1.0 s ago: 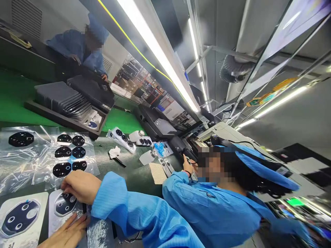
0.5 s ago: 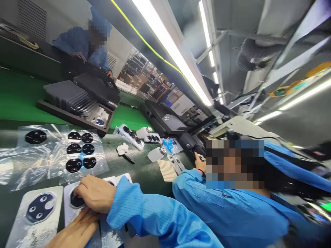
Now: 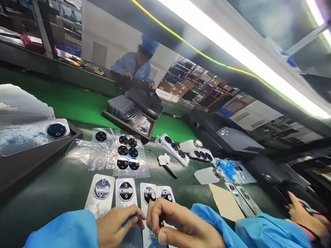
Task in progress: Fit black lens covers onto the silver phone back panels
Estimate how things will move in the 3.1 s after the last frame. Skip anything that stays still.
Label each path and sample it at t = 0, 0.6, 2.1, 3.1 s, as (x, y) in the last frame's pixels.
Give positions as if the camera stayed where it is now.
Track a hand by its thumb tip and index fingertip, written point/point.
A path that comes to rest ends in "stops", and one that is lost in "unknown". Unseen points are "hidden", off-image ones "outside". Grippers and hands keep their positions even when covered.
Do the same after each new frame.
bunch of blue protective films: (128, 220) (103, 236) (106, 235) (107, 213)
left hand: (142, 219)/(147, 228) (109, 235)/(122, 231) (107, 235)/(125, 227) (111, 199)/(118, 211)
right hand: (152, 229)/(151, 230) (115, 186)/(106, 186) (107, 178)/(103, 178) (121, 204)/(122, 199)

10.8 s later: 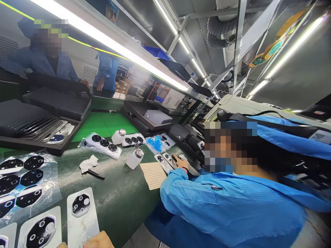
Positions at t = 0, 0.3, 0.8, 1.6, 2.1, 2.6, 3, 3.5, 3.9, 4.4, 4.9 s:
small thin black pick tool: hidden hidden hidden (95, 204) (94, 204) (88, 206) hidden hidden hidden hidden hidden

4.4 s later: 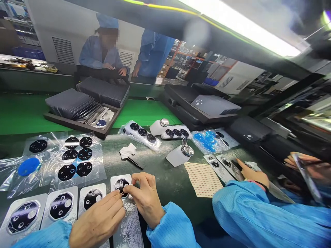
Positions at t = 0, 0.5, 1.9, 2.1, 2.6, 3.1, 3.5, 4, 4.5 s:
left hand: (117, 211)/(121, 214) (118, 210)/(122, 213) (112, 207)/(117, 207) (112, 205)/(117, 205) (113, 204)/(117, 206) (113, 204)/(116, 206) (113, 204)/(114, 207) stops
right hand: (128, 185)/(124, 190) (129, 187)/(125, 190) (140, 180)/(136, 183) (138, 180)/(135, 180) (135, 181)/(133, 183) (121, 184)/(118, 187) (120, 183)/(117, 187) stops

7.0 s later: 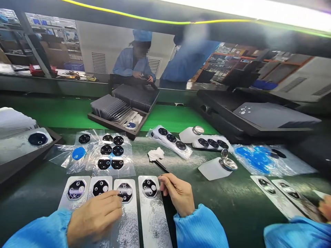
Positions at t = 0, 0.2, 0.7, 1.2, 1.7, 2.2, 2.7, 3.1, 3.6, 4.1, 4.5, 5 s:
small thin black pick tool: (160, 179) (160, 175) (160, 178) (127, 198) (125, 199) (126, 198) (129, 191) (130, 192) (130, 192) (130, 192) (130, 191) (144, 184)
left hand: (115, 211)/(124, 216) (117, 216)/(126, 216) (120, 213)/(125, 213) (122, 213)/(124, 215) (121, 213)/(122, 218) (121, 213)/(123, 219) (125, 196)/(124, 199) (127, 194)/(127, 199) (126, 193)/(126, 198) (125, 193)/(126, 197) (125, 192)/(126, 197) (122, 190)/(121, 197)
right hand: (161, 176)/(159, 183) (163, 173)/(156, 177) (159, 173)/(160, 178) (131, 194)/(126, 196) (129, 196)/(124, 198) (132, 192)/(127, 196) (135, 187)/(131, 192) (134, 188)/(131, 192) (134, 188)/(131, 193) (134, 187)/(131, 193) (133, 188)/(131, 193) (145, 177)/(143, 187)

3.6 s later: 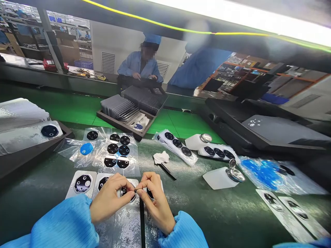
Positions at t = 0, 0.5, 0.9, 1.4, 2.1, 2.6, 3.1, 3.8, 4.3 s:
small thin black pick tool: (136, 190) (136, 190) (136, 190) (151, 184) (149, 184) (149, 183) (148, 182) (147, 181) (156, 184)
left hand: (132, 191)/(132, 196) (131, 191)/(132, 195) (131, 190)/(132, 195) (128, 188)/(127, 194) (129, 189)/(129, 195) (129, 188)/(130, 193) (128, 187)/(130, 193) (126, 184)/(128, 190) (124, 198)/(128, 201)
right hand: (141, 187)/(137, 191) (140, 186)/(137, 191) (140, 186)/(137, 192) (152, 178)/(149, 187) (152, 176)/(149, 184) (152, 176)/(149, 184) (151, 176)/(148, 184) (151, 177)/(148, 184) (156, 174)/(155, 187)

